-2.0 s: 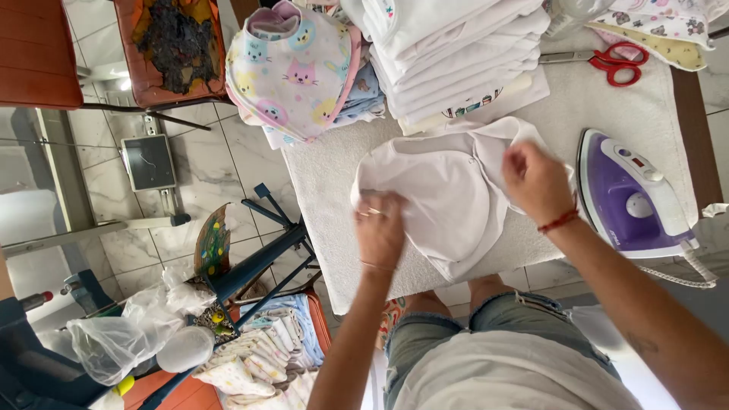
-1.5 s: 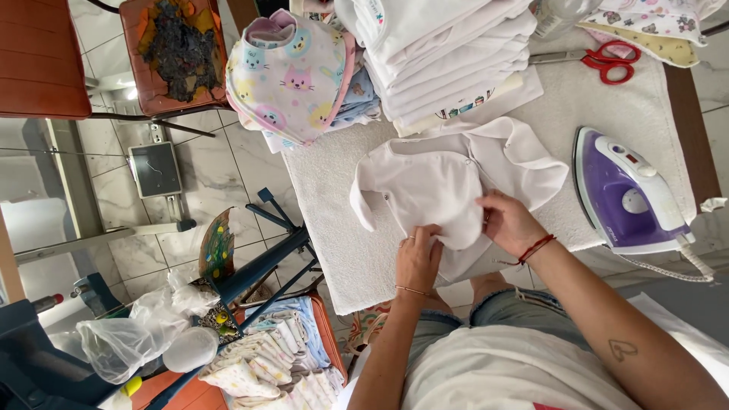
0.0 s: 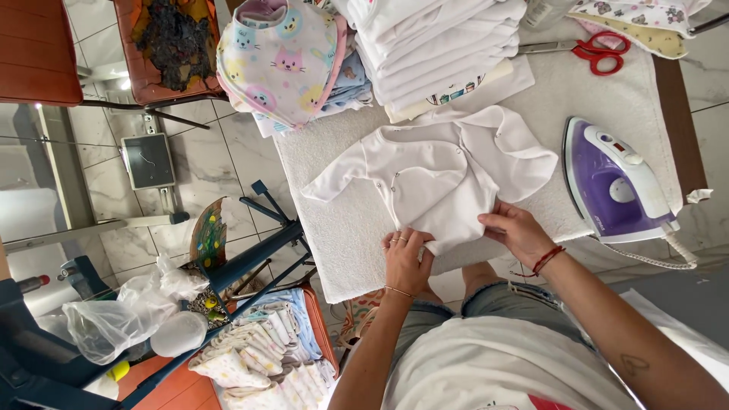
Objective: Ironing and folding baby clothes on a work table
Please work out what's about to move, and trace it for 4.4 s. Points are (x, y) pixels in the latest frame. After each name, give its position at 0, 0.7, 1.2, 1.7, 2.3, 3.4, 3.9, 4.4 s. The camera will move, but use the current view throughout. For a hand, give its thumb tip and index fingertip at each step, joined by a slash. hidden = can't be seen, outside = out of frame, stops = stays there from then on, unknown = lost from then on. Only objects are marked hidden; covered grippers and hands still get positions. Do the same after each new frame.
white long-sleeved baby bodysuit: (442, 180) (443, 184) (445, 185) (441, 187) (435, 182) (432, 181) (431, 172) (425, 175)
purple and white iron: (617, 182) (617, 182) (605, 181) (601, 180) (474, 226) (453, 235) (456, 213) (455, 221)
left hand: (429, 250)/(430, 242) (456, 266)/(450, 261) (460, 253)/(474, 251) (482, 261)/(480, 253) (412, 233)/(388, 225) (383, 236)/(387, 233) (402, 198)/(388, 181) (375, 208)/(371, 215)
right hand: (475, 215)/(478, 207) (496, 232)/(503, 235) (605, 171)/(630, 150) (600, 166)/(624, 149) (463, 246)/(450, 219) (445, 245)/(443, 209) (445, 192)/(470, 174) (443, 213)/(463, 189)

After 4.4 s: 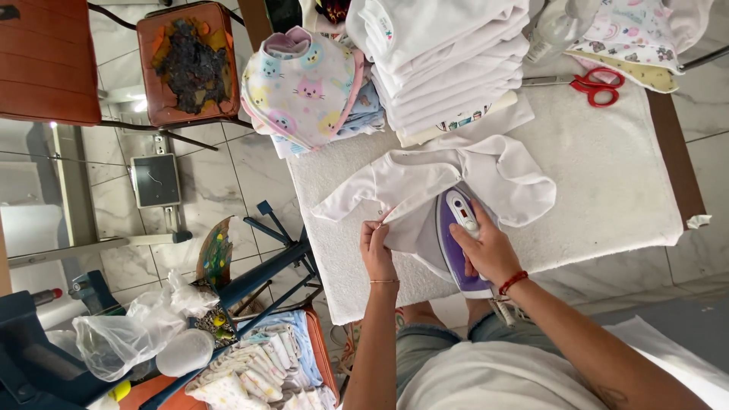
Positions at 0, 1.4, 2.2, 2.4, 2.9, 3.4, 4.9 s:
white long-sleeved baby bodysuit: (435, 194) (451, 202) (447, 200) (450, 200) (452, 198) (447, 196) (423, 193)
purple and white iron: (465, 239) (621, 245) (616, 229) (615, 227) (616, 226) (612, 223) (453, 225)
left hand: (386, 226)/(382, 232) (465, 247)/(461, 243) (455, 238)/(456, 228) (454, 243)/(452, 233) (471, 239)/(474, 236) (480, 231)/(473, 229) (375, 157)/(364, 162)
right hand: (453, 230)/(472, 208) (615, 233)/(633, 206) (616, 215)/(622, 191) (616, 212)/(623, 189) (616, 209)/(623, 187) (615, 208)/(621, 185) (440, 221)/(458, 196)

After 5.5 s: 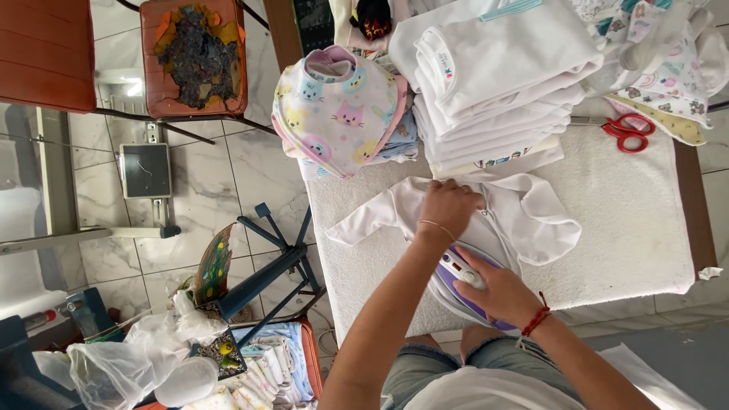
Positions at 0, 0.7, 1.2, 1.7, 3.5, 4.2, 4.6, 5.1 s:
white long-sleeved baby bodysuit: (484, 228) (460, 241) (453, 226) (450, 213) (470, 223) (459, 199) (449, 227) (473, 224)
purple and white iron: (473, 281) (492, 277) (480, 261) (470, 255) (413, 217) (421, 209) (480, 262) (436, 251)
left hand: (475, 206)/(476, 208) (491, 201)/(491, 202) (399, 200)/(384, 199) (385, 189)/(376, 197) (373, 189)/(366, 192) stops
right hand: (453, 286)/(453, 246) (489, 263)/(503, 239) (470, 263)/(477, 228) (460, 260)/(466, 227) (398, 214)/(404, 184) (423, 224)/(432, 191) (471, 254)/(480, 224) (414, 250)/(422, 217)

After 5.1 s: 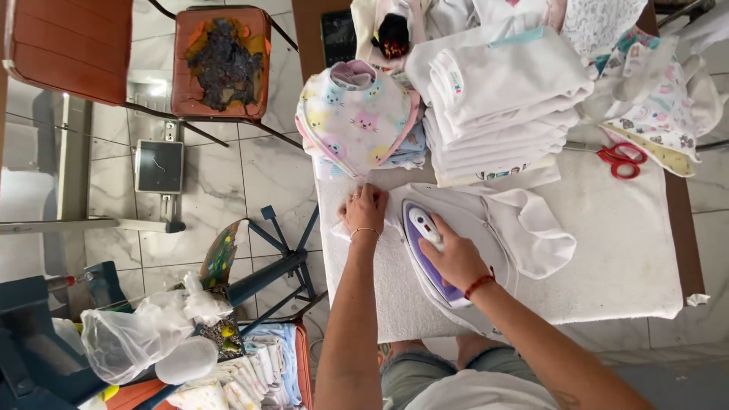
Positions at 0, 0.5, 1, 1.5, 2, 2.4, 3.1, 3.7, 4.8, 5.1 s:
purple and white iron: (436, 251) (461, 269) (434, 242) (446, 237) (455, 251) (451, 250) (451, 249) (450, 248) (448, 251) (443, 251)
left hand: (385, 196)/(376, 198) (385, 196)/(376, 197) (385, 196)/(376, 198) (385, 195)/(375, 199) (355, 225)/(340, 222) (345, 230)/(331, 236) (347, 220)/(346, 220) (344, 231)/(340, 225) (409, 233)/(393, 199) (352, 240)/(315, 226)
right hand: (416, 247)/(425, 218) (449, 279)/(439, 251) (407, 244)/(421, 212) (423, 233)/(432, 209) (439, 249)/(448, 221) (438, 249)/(446, 221) (439, 246)/(446, 218) (434, 245)/(443, 218) (433, 247)/(443, 219) (431, 251)/(441, 222)

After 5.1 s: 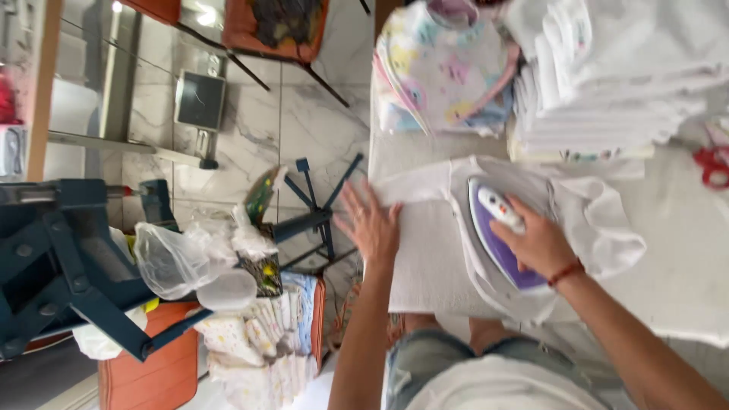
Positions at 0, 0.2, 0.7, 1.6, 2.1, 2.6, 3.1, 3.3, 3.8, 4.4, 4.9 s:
white long-sleeved baby bodysuit: (533, 205) (533, 205) (533, 205) (533, 205) (533, 205) (533, 205) (533, 205) (533, 205) (514, 217) (514, 232) (503, 262)
purple and white iron: (507, 230) (457, 208) (401, 178) (403, 185) (405, 179) (396, 188) (387, 175) (512, 227) (716, 314) (715, 296) (715, 296)
left hand: (402, 203)/(365, 182) (383, 251)/(353, 232) (360, 256)/(359, 246) (358, 252)/(354, 243) (360, 255)/(357, 246) (360, 255)/(356, 247) (368, 259)/(366, 259) (367, 263)/(354, 249) (595, 279)/(599, 277) (542, 175)/(550, 170) (473, 252)/(490, 238)
right hand: (495, 228)/(508, 199) (441, 215)/(437, 180) (383, 194)/(365, 173) (384, 199)/(365, 178) (377, 185)/(366, 159) (376, 202)/(363, 178) (370, 203)/(353, 176) (507, 246)/(509, 200) outside (623, 245)/(632, 237) (655, 359)/(648, 355)

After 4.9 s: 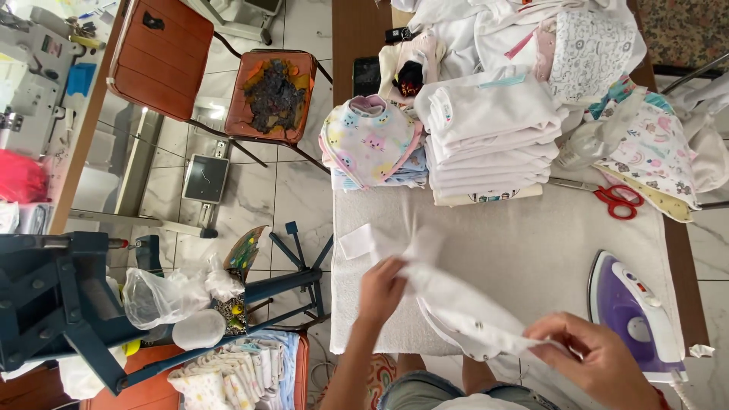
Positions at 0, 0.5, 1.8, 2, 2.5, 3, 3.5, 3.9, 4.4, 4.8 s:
white long-sleeved baby bodysuit: (450, 296) (408, 301) (448, 287) (440, 287) (426, 287) (428, 286) (427, 288) (426, 288) (422, 285) (420, 283)
purple and white iron: (632, 317) (632, 317) (632, 317) (632, 317) (618, 311) (484, 270) (490, 272) (481, 272) (481, 286) (481, 291)
left hand: (399, 278)/(411, 265) (423, 246)/(406, 243) (489, 232)/(483, 230) (491, 229)/(484, 229) (480, 310)/(484, 307) (425, 237)/(421, 237) (417, 231)/(408, 231) (415, 230)/(407, 231) (420, 229)/(410, 231) (424, 228)/(413, 231)
right hand: (534, 352)/(528, 349) (525, 319)/(534, 320) (530, 272)/(516, 260) (526, 270)/(522, 255) (620, 292)/(634, 287) (476, 266)/(475, 246) (476, 271)/(479, 245) (474, 277)/(464, 253) (470, 288)/(470, 262) (474, 292)/(481, 267)

